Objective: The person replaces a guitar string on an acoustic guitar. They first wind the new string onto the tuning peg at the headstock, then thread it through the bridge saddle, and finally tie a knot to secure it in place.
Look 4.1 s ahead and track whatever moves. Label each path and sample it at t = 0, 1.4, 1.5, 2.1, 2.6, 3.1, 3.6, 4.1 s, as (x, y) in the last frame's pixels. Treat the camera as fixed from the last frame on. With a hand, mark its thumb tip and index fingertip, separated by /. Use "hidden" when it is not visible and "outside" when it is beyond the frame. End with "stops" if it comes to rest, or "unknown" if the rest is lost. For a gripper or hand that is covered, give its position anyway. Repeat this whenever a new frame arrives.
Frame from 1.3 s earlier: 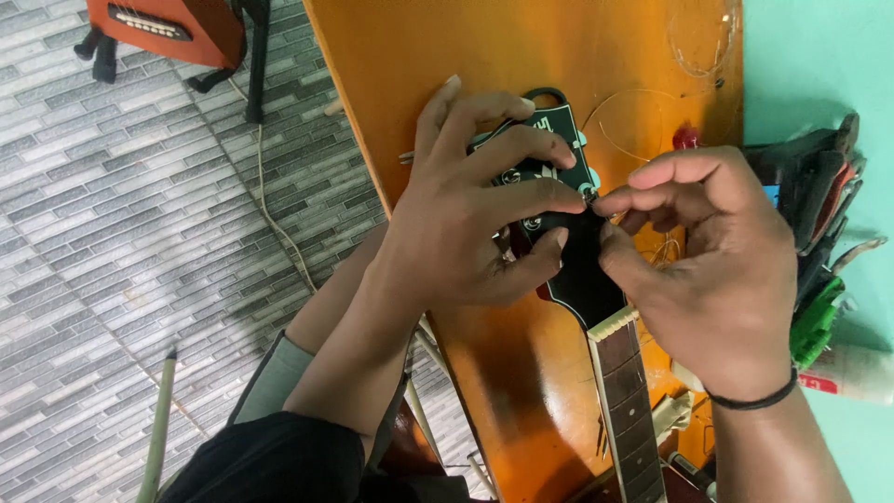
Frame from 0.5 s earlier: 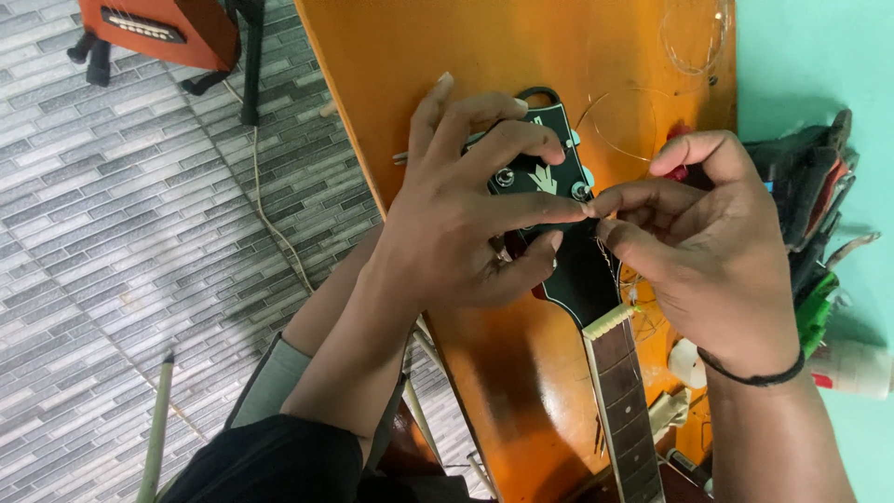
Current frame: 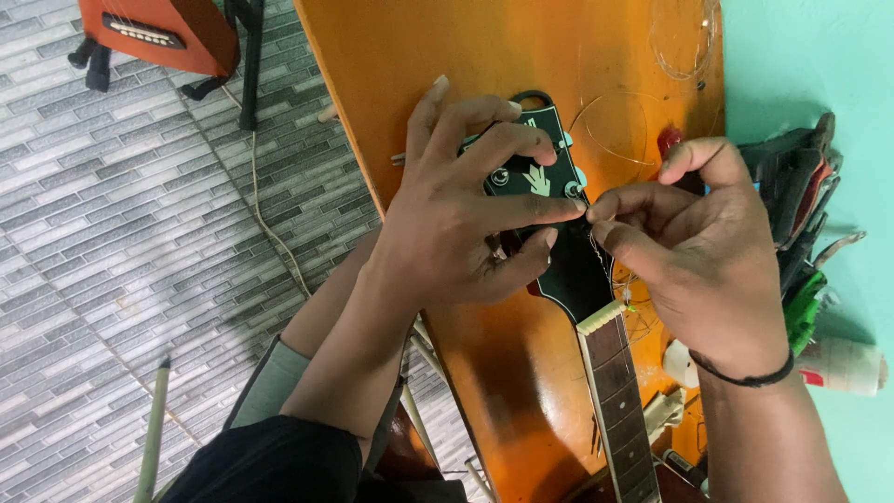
thin metal guitar string: (602, 263) (598, 268) (599, 269) (599, 265) (574, 222) (574, 218) (585, 220) (595, 247)
left hand: (554, 224)/(571, 219) (593, 211)/(574, 212) (591, 213)/(575, 211) (563, 199)/(553, 208) (561, 195)/(552, 188) (570, 179)/(561, 184) (565, 193)/(561, 182) (566, 203)/(564, 194)
right hand: (605, 225)/(666, 181) (613, 232)/(651, 189) (611, 236)/(653, 193) (608, 231)/(649, 202) (573, 220)/(582, 223) (576, 222)/(577, 226) (574, 228)/(593, 224) (595, 214)/(575, 209)

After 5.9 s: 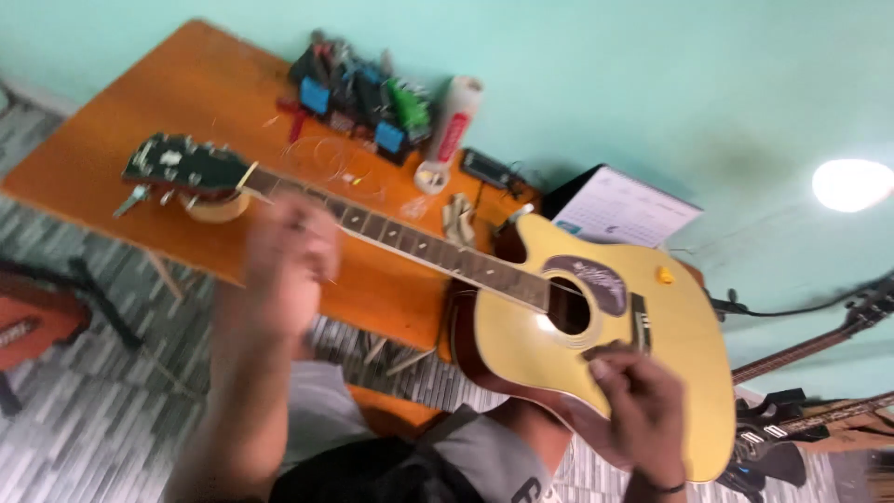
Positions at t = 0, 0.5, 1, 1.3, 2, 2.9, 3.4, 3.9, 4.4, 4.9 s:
thin metal guitar string: hidden (542, 364) hidden hidden hidden (667, 403) (662, 389) hidden hidden hidden
clear-handled tester screwdriver: hidden hidden (412, 234) (412, 234) (518, 218) (648, 417) (661, 387) (646, 350) (654, 354) (660, 350)
left hand: (318, 235)/(309, 227) (494, 369)/(510, 347) (371, 295)/(360, 267) (311, 272)/(293, 261) (308, 254)/(300, 284) (663, 445)/(673, 401) (654, 383)/(646, 371) (630, 368)/(618, 357) (644, 361)/(627, 347) (651, 358)/(632, 344)
right hand: (594, 365)/(592, 365) (496, 394)/(481, 375) (486, 271)/(472, 264) (441, 231)/(447, 225) (537, 216)/(539, 198) (661, 408)/(653, 394) (647, 381)/(645, 370) (673, 387)/(680, 368) (670, 383)/(670, 361) (666, 379)/(668, 353)

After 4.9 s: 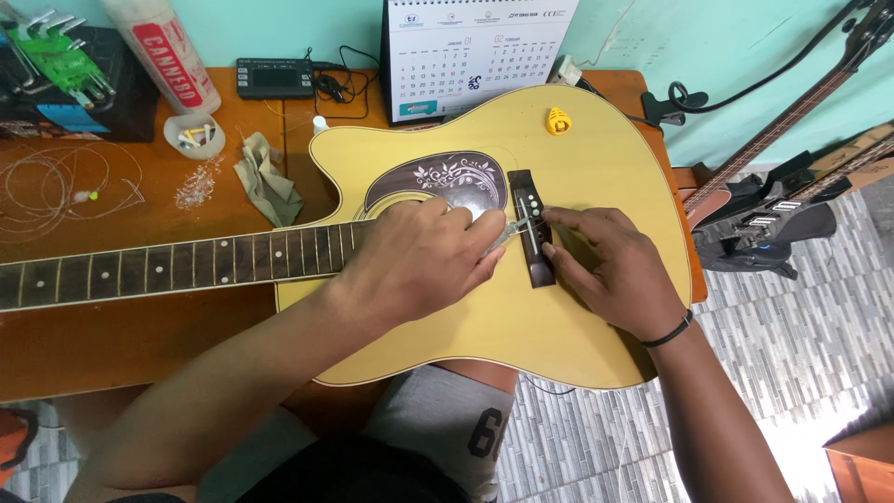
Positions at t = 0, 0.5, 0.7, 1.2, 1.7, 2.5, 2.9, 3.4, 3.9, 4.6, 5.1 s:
clear-handled tester screwdriver: (507, 233) (504, 230) (503, 227) (501, 228) (500, 221) (507, 222) (501, 225) (493, 190) (470, 146) (426, 145) (409, 156)
left hand: (502, 248)/(474, 239) (496, 240)/(468, 235) (488, 237)/(468, 233) (493, 235)/(470, 225) (493, 230)/(478, 221) (502, 231)/(485, 230) (494, 232)/(475, 235) (486, 205)/(462, 203) (477, 177)/(456, 179) (452, 202)/(420, 187) (458, 217)/(431, 187)
right hand: (554, 246)/(545, 210) (547, 247)/(544, 218) (548, 243)/(533, 217) (561, 238)/(541, 209) (552, 244)/(531, 214) (548, 239)/(530, 211) (545, 242)/(526, 213) (548, 200)/(546, 192) (532, 226)/(521, 209) (558, 207)/(559, 203) (566, 176)/(561, 172)

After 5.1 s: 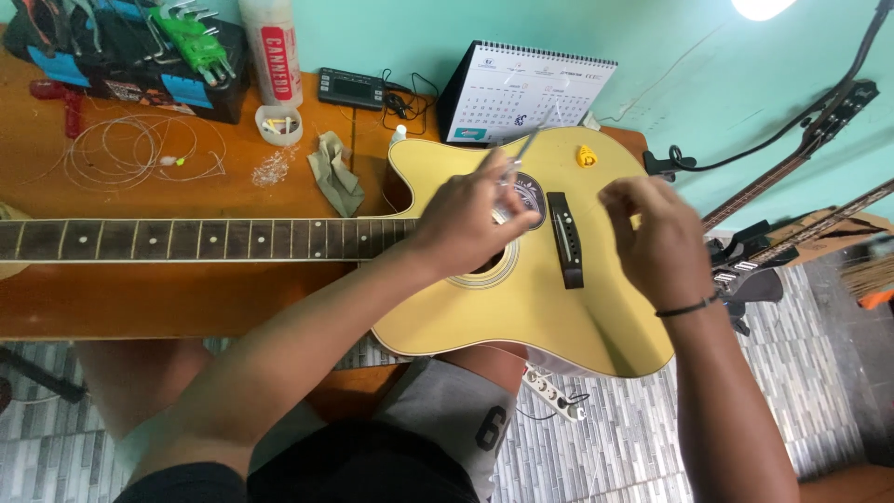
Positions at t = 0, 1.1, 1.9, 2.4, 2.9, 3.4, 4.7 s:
clear-handled tester screwdriver: (514, 162) (597, 151) (594, 161) (589, 147) (612, 167) (608, 165) (571, 108)
white bridge pin: hidden hidden hidden hidden (612, 213) hidden (586, 208)
left hand: (537, 215)/(517, 190) (584, 196)/(576, 167) (575, 204)/(571, 181) (595, 191)/(583, 173) (586, 214)/(589, 191) (588, 215)/(583, 196) (583, 177)/(558, 153)
right hand: (608, 201)/(605, 197) (579, 231)/(577, 226) (584, 226)/(580, 223) (612, 210)/(606, 209) (615, 215)/(618, 206) (578, 234)/(583, 235) (587, 211)/(594, 209)

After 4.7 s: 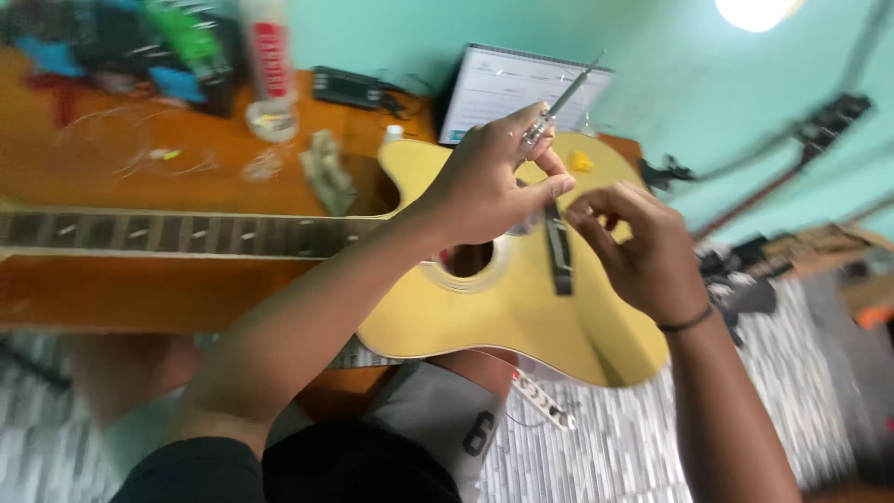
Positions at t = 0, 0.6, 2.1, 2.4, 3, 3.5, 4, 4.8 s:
thin metal guitar string: hidden hidden (197, 163) (165, 196) (360, 433) (346, 449) (358, 440) (313, 397)
clear-handled tester screwdriver: (555, 110) outside hidden hidden hidden hidden hidden hidden
left hand: (566, 180)/(541, 156) (60, 156)/(35, 167) (70, 166)/(41, 178) (101, 212)/(76, 207) (288, 489)/(294, 441) (96, 414)/(167, 442) (254, 382)/(253, 356) (245, 329)/(223, 331)
right hand: (572, 215)/(579, 213) (310, 130)/(314, 125) (269, 181)/(279, 167) (232, 209)/(229, 196) (427, 410)/(424, 419) (441, 431)/(444, 433) (444, 469)/(442, 450) (558, 386)/(592, 326)

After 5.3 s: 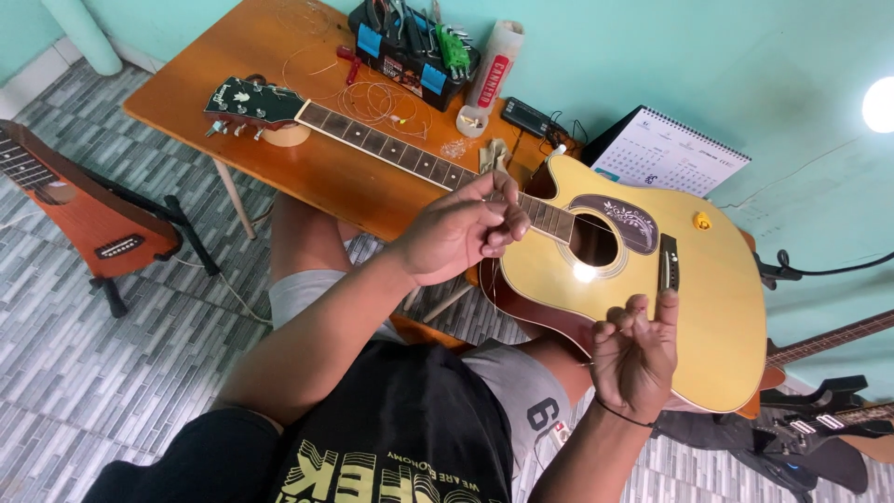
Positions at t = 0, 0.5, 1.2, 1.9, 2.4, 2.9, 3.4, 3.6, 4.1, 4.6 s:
thin metal guitar string: (500, 296) (544, 280) (527, 291) (552, 333) (535, 311) (557, 284) (478, 252) (468, 266) (511, 290) (492, 255)
left hand: (497, 221)/(506, 203) (503, 273)/(574, 232) (524, 269)/(593, 229) (522, 302)/(590, 239) (503, 319)/(581, 269) (530, 253)/(529, 220) (484, 180)/(469, 177) (491, 206)/(483, 210) (513, 210)/(539, 232) (442, 180)/(451, 185)
right hand: (636, 321)/(666, 297) (580, 309)/(597, 298) (507, 302)/(509, 317) (552, 279)/(519, 283) (527, 313)/(512, 312) (627, 299)/(620, 313) (649, 307)/(648, 330) (643, 311)/(641, 332) (532, 311)/(538, 320) (585, 280)/(588, 281)

